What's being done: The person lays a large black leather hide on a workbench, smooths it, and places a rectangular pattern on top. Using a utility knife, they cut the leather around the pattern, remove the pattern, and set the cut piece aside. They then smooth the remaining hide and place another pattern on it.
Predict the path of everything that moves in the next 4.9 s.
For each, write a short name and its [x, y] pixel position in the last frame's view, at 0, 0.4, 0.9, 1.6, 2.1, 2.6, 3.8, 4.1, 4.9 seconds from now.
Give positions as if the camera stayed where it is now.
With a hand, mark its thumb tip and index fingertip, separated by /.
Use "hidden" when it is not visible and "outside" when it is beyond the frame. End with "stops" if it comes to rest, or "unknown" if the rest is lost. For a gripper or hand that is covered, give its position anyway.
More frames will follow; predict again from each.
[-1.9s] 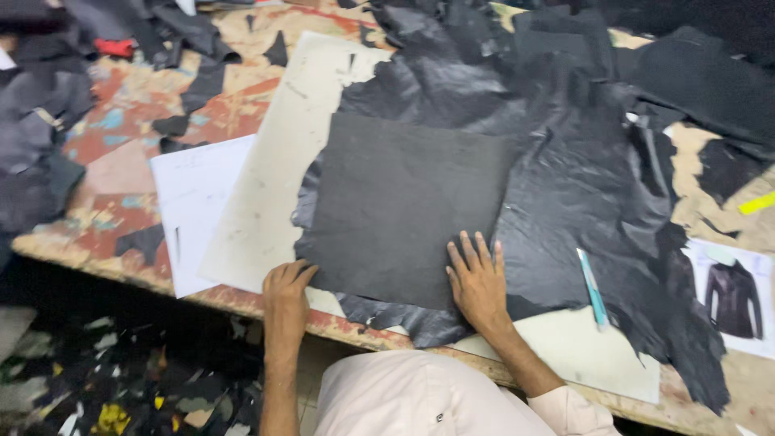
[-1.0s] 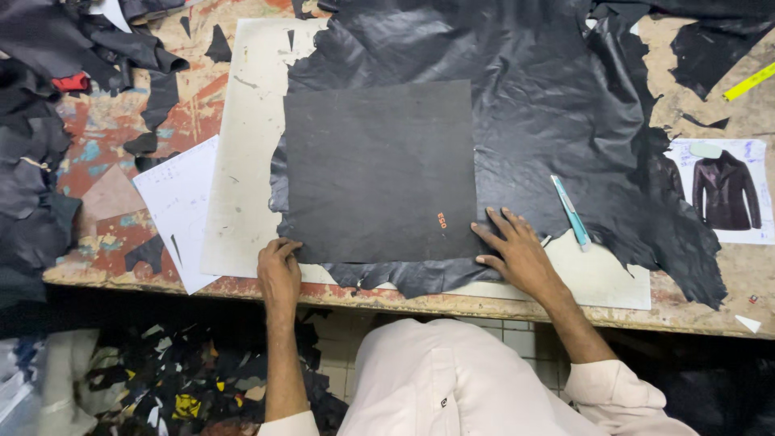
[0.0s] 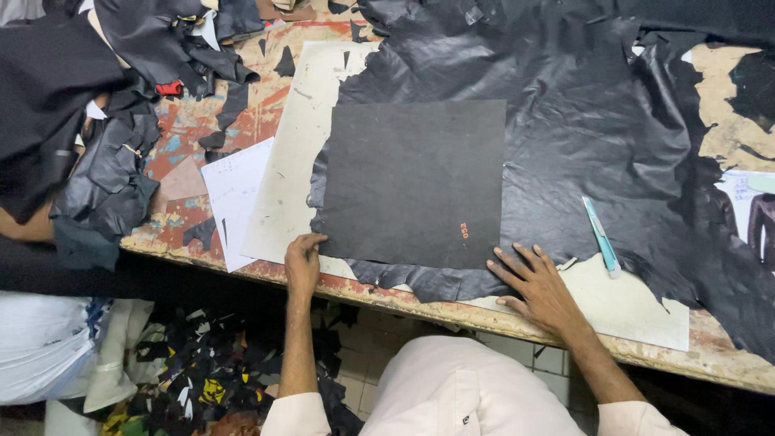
teal utility knife: [601, 236] [601, 236] [601, 236] [601, 236] [601, 236] [601, 236] [595, 215] [585, 205] [330, 132]
left hand: [317, 247]/[324, 236] [329, 250]/[326, 237] [374, 226]/[353, 206] [415, 206]/[371, 174] [415, 188]/[377, 154] [414, 189]/[378, 153] [429, 280]/[440, 256] [334, 218]/[340, 213] [341, 124]/[355, 117]
right hand: [498, 303]/[489, 261] [495, 307]/[490, 265] [496, 304]/[489, 262] [496, 303]/[492, 263] [497, 307]/[491, 266] [495, 310]/[490, 268] [596, 225]/[604, 227] [568, 213]/[576, 214] [327, 138]/[327, 120]

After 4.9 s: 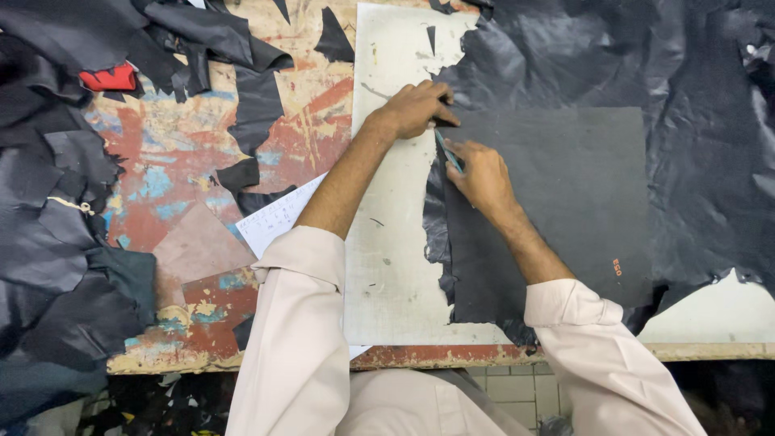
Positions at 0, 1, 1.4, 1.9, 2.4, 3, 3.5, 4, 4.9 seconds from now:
teal utility knife: [451, 155] [461, 286] [469, 294] [464, 346] [460, 335] [704, 360] outside [717, 147] [689, 207]
narrow black leather offcut: hidden [431, 218] [431, 218] [431, 218] [439, 233] [290, 370] [290, 370] hidden hidden
left hand: [434, 132]/[460, 126] [451, 131]/[461, 122] [452, 299]/[472, 268] [443, 292]/[467, 271] [441, 278]/[440, 267] [461, 332]/[462, 311] [611, 241]/[619, 211] [628, 200]/[650, 134] [609, 204]/[630, 132]
right hand: [448, 164]/[447, 138] [460, 301]/[460, 272] [465, 299]/[466, 275] [460, 354]/[462, 325] [451, 339]/[452, 309] [682, 351]/[706, 324] [767, 301]/outside [682, 147]/[691, 120] [660, 216]/[662, 191]

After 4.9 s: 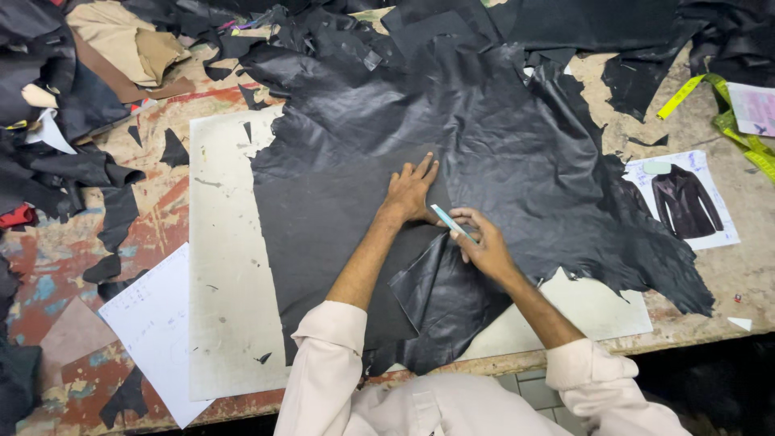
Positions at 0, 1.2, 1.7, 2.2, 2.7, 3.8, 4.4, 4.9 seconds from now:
teal utility knife: [451, 223] [507, 237] [446, 158] [443, 160] [466, 250] [460, 280] [335, 340] [379, 330]
left hand: [436, 228]/[435, 162] [439, 231]/[438, 158] [439, 230]/[435, 159] [439, 231]/[435, 161] [438, 231]/[435, 161] [299, 325]/[295, 310] [315, 335]/[303, 308] [313, 333]/[305, 305]
right hand: [452, 234]/[451, 211] [508, 244]/[511, 220] [444, 165]/[443, 145] [443, 170]/[439, 149] [465, 261]/[464, 238] [467, 294]/[442, 277] [346, 347]/[320, 351] [386, 341]/[359, 341]

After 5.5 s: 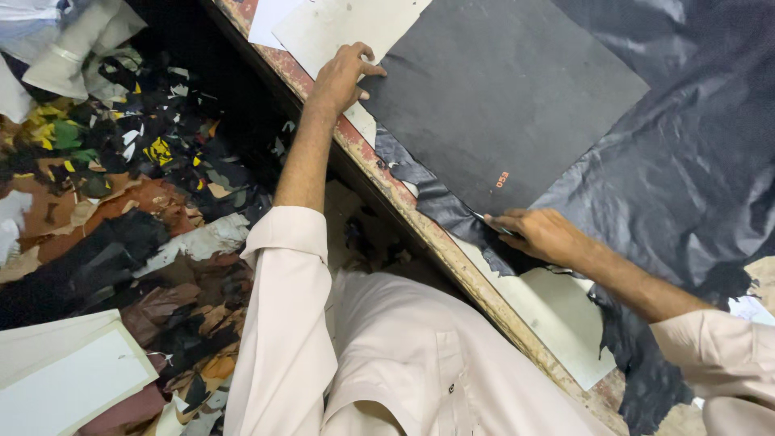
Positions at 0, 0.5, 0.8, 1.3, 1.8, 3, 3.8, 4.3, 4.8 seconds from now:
rectangular dark grey leather panel: [503, 97] [503, 97] [503, 97] [503, 97] [503, 97] [503, 97] [503, 97] [494, 86] [469, 130]
teal utility knife: [499, 225] [488, 231] [459, 259] [581, 53] outside [594, 57] [651, 115] [654, 151] [676, 332]
left hand: [370, 95]/[392, 67] [369, 99]/[392, 69] [372, 96]/[392, 67] [435, 55]/[442, 20] [485, 27]/outside [480, 30]/outside outside outside [359, 68]/[383, 66]
right hand: [503, 239]/[488, 217] [495, 257]/[482, 231] [467, 275]/[452, 242] [578, 69]/[588, 48] outside [593, 73]/[587, 46] [655, 137]/[656, 110] [646, 149]/[667, 140] [668, 334]/[688, 330]

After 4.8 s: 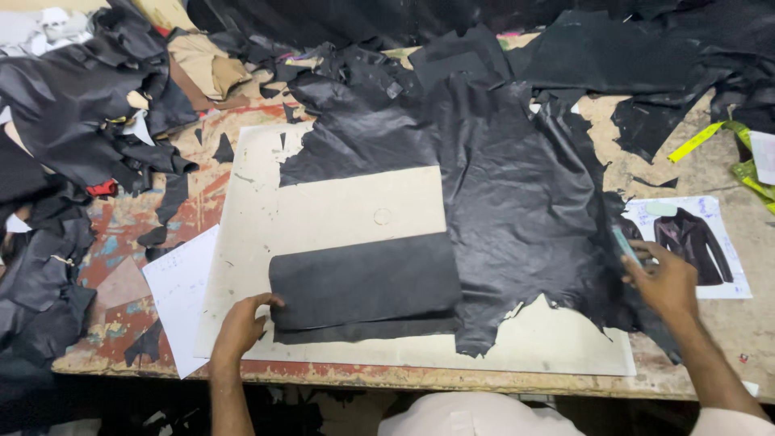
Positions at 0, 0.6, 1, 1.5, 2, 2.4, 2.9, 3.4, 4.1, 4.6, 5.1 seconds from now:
large black leather hide: [496, 176] [496, 176] [496, 176] [496, 176] [495, 181] [493, 168] [499, 174] [509, 227] [497, 289] [454, 289] [435, 287]
rectangular dark grey leather panel: [363, 288] [362, 297] [464, 237] [631, 238] [668, 24] [623, 55] stops
teal utility knife: [628, 251] [710, 292] stops
left hand: [271, 315]/[284, 298] [377, 266]/[375, 252] [464, 257]/[474, 232] [610, 300]/[633, 278] [540, 304]/[550, 294] [341, 193]/[332, 188] [312, 152]/[304, 160] [278, 237]/[274, 243] [260, 338]/[254, 341] [269, 335]/[261, 336] [286, 351]/[284, 350]
right hand: [626, 258]/[632, 243] [696, 305]/[717, 283] [571, 343]/[535, 293] [688, 237]/[697, 224] [673, 45]/[656, 20] [621, 172]/[622, 154] [636, 287]/[654, 269] [703, 307]/[701, 273] outside/[685, 422] [482, 324]/[505, 291] [236, 354]/[242, 306]

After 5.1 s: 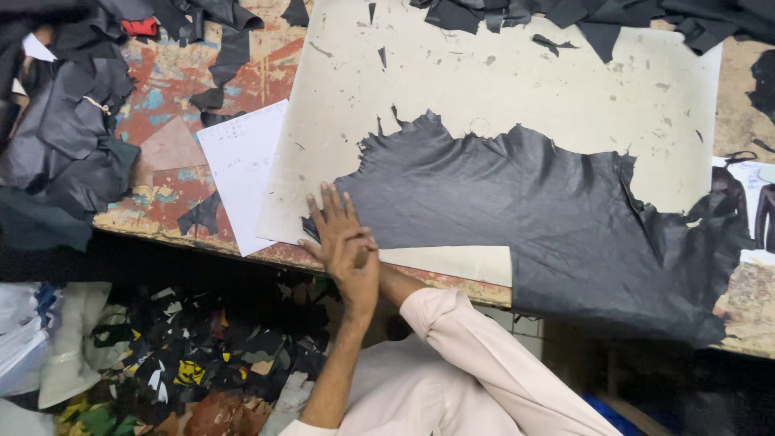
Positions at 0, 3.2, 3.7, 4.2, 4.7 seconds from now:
right hand: [302, 242]/[313, 195] outside outside outside [592, 286]/[581, 232]

